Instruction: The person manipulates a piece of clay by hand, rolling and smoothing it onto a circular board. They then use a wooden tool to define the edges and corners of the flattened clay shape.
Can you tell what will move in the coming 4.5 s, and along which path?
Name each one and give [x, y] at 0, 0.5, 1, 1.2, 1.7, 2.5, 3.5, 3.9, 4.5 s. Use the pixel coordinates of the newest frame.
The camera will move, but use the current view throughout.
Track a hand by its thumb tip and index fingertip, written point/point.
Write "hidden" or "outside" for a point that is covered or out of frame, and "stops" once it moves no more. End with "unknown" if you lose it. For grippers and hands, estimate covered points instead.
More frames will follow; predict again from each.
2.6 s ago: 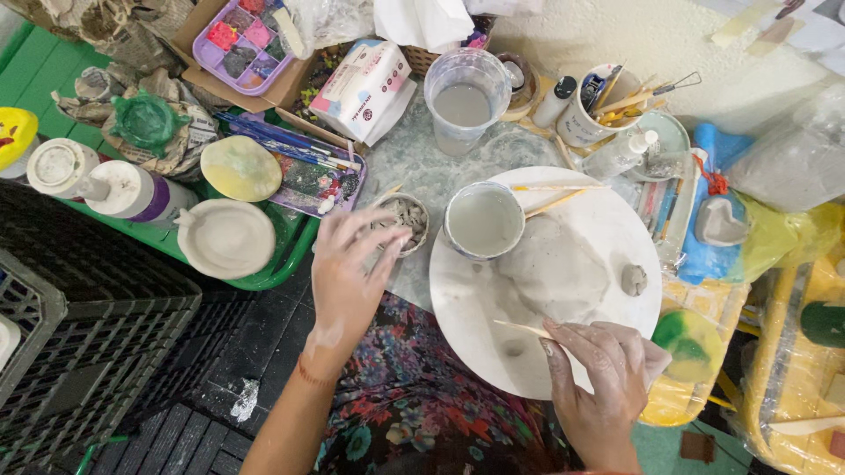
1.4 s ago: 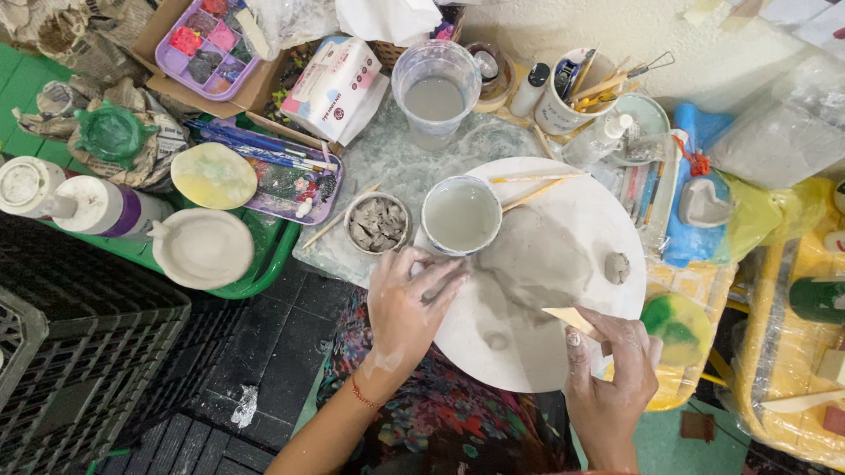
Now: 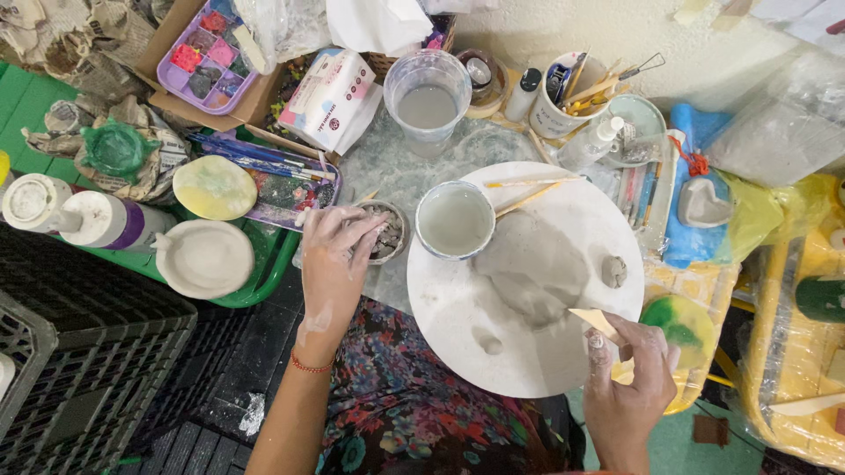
wooden modeling knife: [598, 323] [599, 322] [612, 324] [609, 323] [620, 312] [560, 351] [549, 326] [550, 338] [665, 275]
blue and white water cup: [456, 220] [456, 220] [456, 220] [453, 215] [440, 228] [449, 259] [451, 258] [451, 259] [386, 244]
left hand: [377, 232]/[382, 216] [388, 228]/[369, 214] [474, 262]/[416, 164] [475, 253]/[409, 162] [464, 267]/[391, 180] [476, 291]/[413, 222] [481, 290]/[418, 228] [481, 290]/[416, 230] [424, 276]/[328, 217]
right hand: [590, 334]/[609, 319] [591, 334]/[608, 319] [606, 333]/[625, 316] [602, 337]/[622, 319] [585, 332]/[633, 312] [583, 383]/[580, 359] [599, 364]/[572, 328] [603, 381]/[563, 327] [618, 293]/[652, 246]

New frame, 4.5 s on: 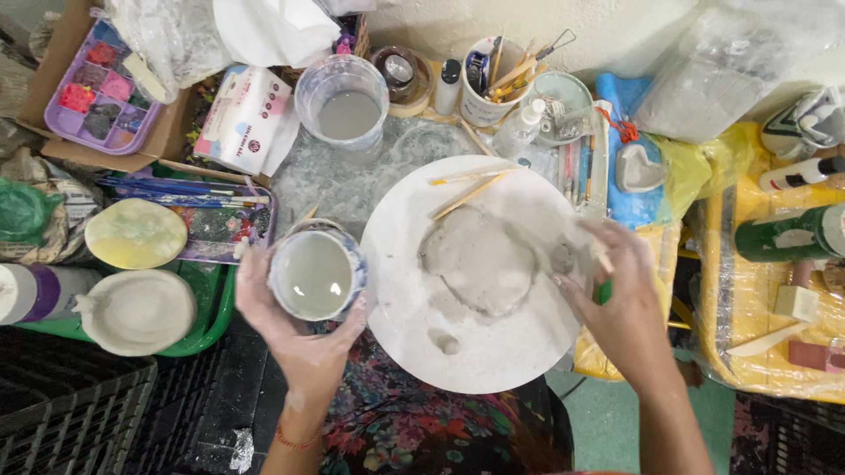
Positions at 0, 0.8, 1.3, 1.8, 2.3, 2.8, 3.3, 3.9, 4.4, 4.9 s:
wooden modeling knife: [602, 259] [475, 362] [332, 227] [276, 156] [292, 170] [505, 328] [571, 327] [498, 339] [504, 334] [521, 334]
blue and white water cup: [317, 274] [264, 313] [196, 340] [185, 343] [139, 280] [233, 184] [298, 164] [288, 162] stops
flattened gray clay slab: [479, 261] [479, 261] [479, 261] [479, 261] [479, 261] [479, 261] [479, 261] [479, 261] [472, 263] [464, 274]
round clay lump: [564, 257] hidden hidden hidden hidden hidden [355, 202] stops
pair of thin wooden sculpting sticks: [470, 185] [470, 185] [470, 185] [470, 185] [470, 185] [470, 185] [470, 185] [470, 185] [409, 230] [370, 236]
left hand: [366, 298]/[248, 256] [323, 330]/[199, 297] [278, 341]/[147, 324] [272, 340]/[156, 320] [245, 283]/[126, 251] [304, 204]/[215, 138] [338, 189]/[276, 133] [408, 312]/[387, 250] [418, 264]/[387, 224] [378, 242]/[363, 208]
right hand: [563, 283]/[586, 232] [467, 378]/[471, 342] [341, 253]/[346, 221] [306, 183]/[314, 169] [318, 196]/[329, 178] [478, 338]/[480, 319] [574, 353]/[593, 329] [526, 363]/[529, 345] [533, 361]/[533, 342] [550, 363]/[553, 345]

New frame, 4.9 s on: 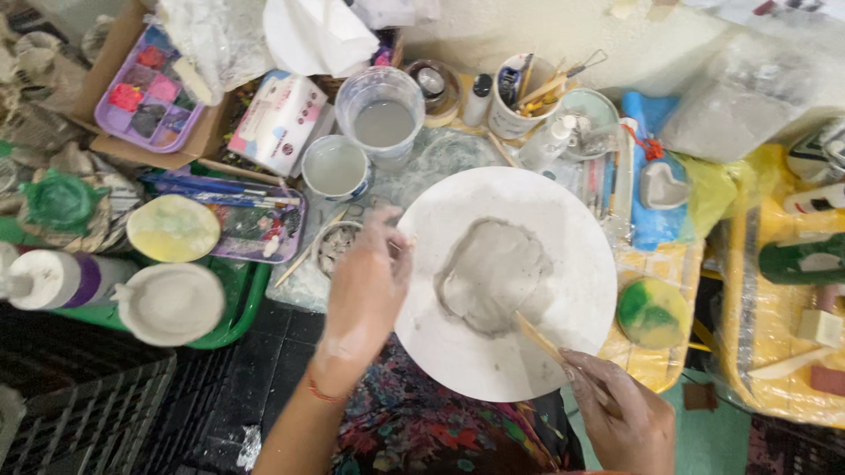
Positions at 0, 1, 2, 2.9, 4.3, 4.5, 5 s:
wooden modeling knife: [544, 343] [534, 342] [504, 351] [518, 332] [548, 328] [576, 329] [586, 318]
left hand: [408, 246]/[395, 212] [416, 163]/[414, 136] [431, 280]/[437, 241] [427, 258]/[441, 211] [439, 254]/[445, 209] stops
right hand: [573, 373]/[577, 356] [564, 374]/[569, 357] [542, 386]/[534, 361] [560, 351]/[543, 330] [615, 355]/[574, 323] [627, 358]/[606, 332] [613, 335]/[609, 315]

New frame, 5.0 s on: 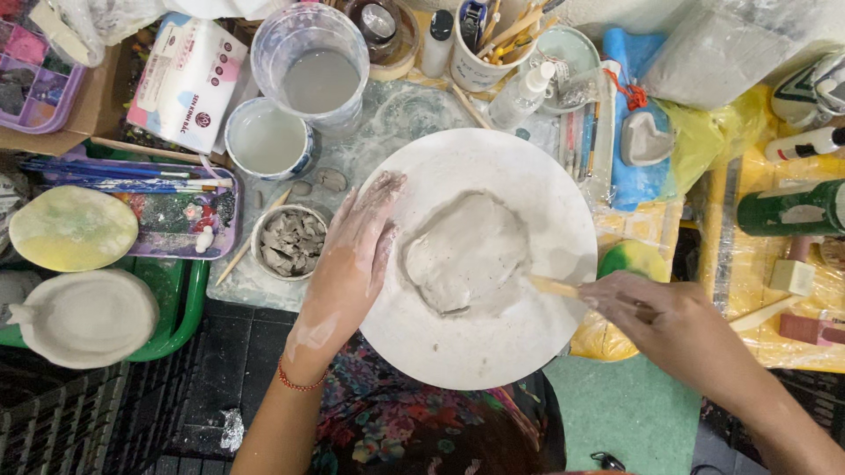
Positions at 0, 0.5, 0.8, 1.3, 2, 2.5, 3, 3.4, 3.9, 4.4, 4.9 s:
wooden modeling knife: [560, 289] [519, 312] [510, 316] [496, 320] [480, 334] [437, 327] [418, 322] [421, 316] [460, 301] [498, 292] [467, 321]
left hand: [394, 235]/[396, 184] [392, 236]/[393, 190] [390, 236]/[393, 191] [389, 238]/[392, 192] [457, 357]/[414, 284] [409, 330]/[400, 296] [378, 317]/[378, 301] [377, 313]/[381, 291] [282, 259]/[291, 219] [272, 229]/[274, 195] [338, 257]/[310, 266]
right hand: [589, 307]/[584, 284] [554, 333]/[542, 314] [546, 334]/[533, 311] [523, 338]/[516, 315] [518, 351]/[511, 339] [471, 346]/[466, 331] [452, 340]/[447, 325] [458, 338]/[453, 321] [493, 329]/[493, 314] [525, 320]/[528, 305] [513, 355]/[494, 323]

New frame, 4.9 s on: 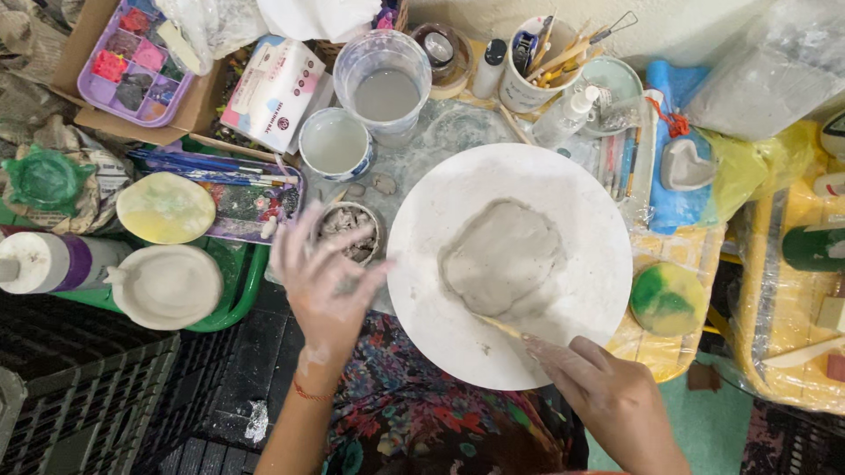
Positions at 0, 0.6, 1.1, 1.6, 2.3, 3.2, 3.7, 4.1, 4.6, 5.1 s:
wooden modeling knife: [507, 330] [499, 322] [528, 340] [501, 325] [511, 334] [519, 336] [501, 329] [508, 333] [533, 338] [520, 339]
left hand: [396, 257]/[371, 263] [422, 299]/[427, 248] [417, 304]/[426, 247] [420, 312]/[417, 273] [411, 306]/[417, 267] [415, 301]/[432, 265] [412, 302]/[429, 265] [412, 307]/[427, 257] [411, 303]/[427, 259] [409, 300]/[425, 262]
right hand: [550, 366]/[534, 333] [566, 383]/[517, 318] [583, 401]/[558, 337] [549, 410]/[526, 327] [569, 430]/[546, 342] [586, 378]/[545, 332] [583, 380]/[517, 325] [588, 383]/[518, 330] [623, 390]/[551, 331] [564, 375]/[545, 341]

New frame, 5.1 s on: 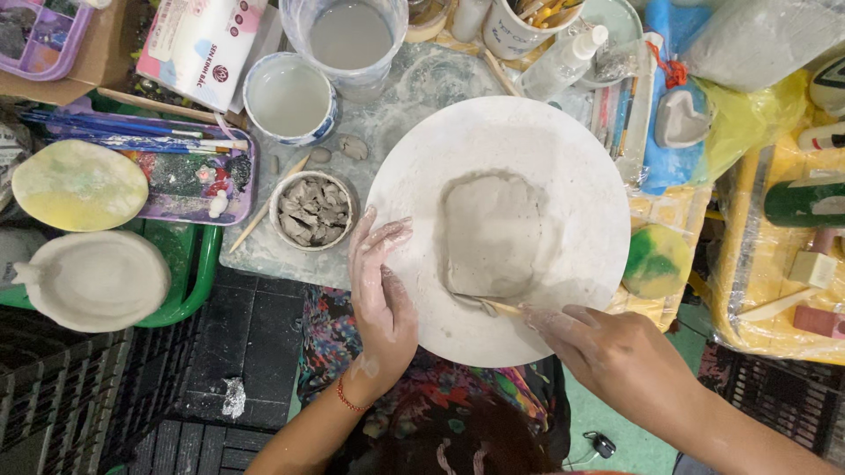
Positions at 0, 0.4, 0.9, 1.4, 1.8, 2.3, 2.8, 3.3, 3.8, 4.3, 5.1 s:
wooden modeling knife: [507, 309] [484, 323] [495, 328] [506, 319] [524, 323] [533, 314] [519, 313] [531, 319] [521, 304] [530, 306] [515, 301]
left hand: [385, 274]/[401, 232] [398, 287]/[390, 240] [479, 309]/[476, 296] [405, 266]/[417, 277] [435, 303]/[427, 321] [434, 303]/[425, 322] [432, 297]/[431, 312] [420, 286]/[423, 305] [443, 311]/[426, 329] [449, 304]/[427, 334] [447, 299]/[425, 326]
right hand: [553, 344]/[534, 310] [515, 334]/[504, 318] [525, 341]/[512, 330] [548, 340]/[539, 323] [566, 360]/[557, 325] [588, 360]/[560, 314] [607, 372]/[542, 309] [630, 381]/[565, 318] [609, 367]/[550, 305] [627, 365]/[563, 304] [606, 353]/[536, 298]

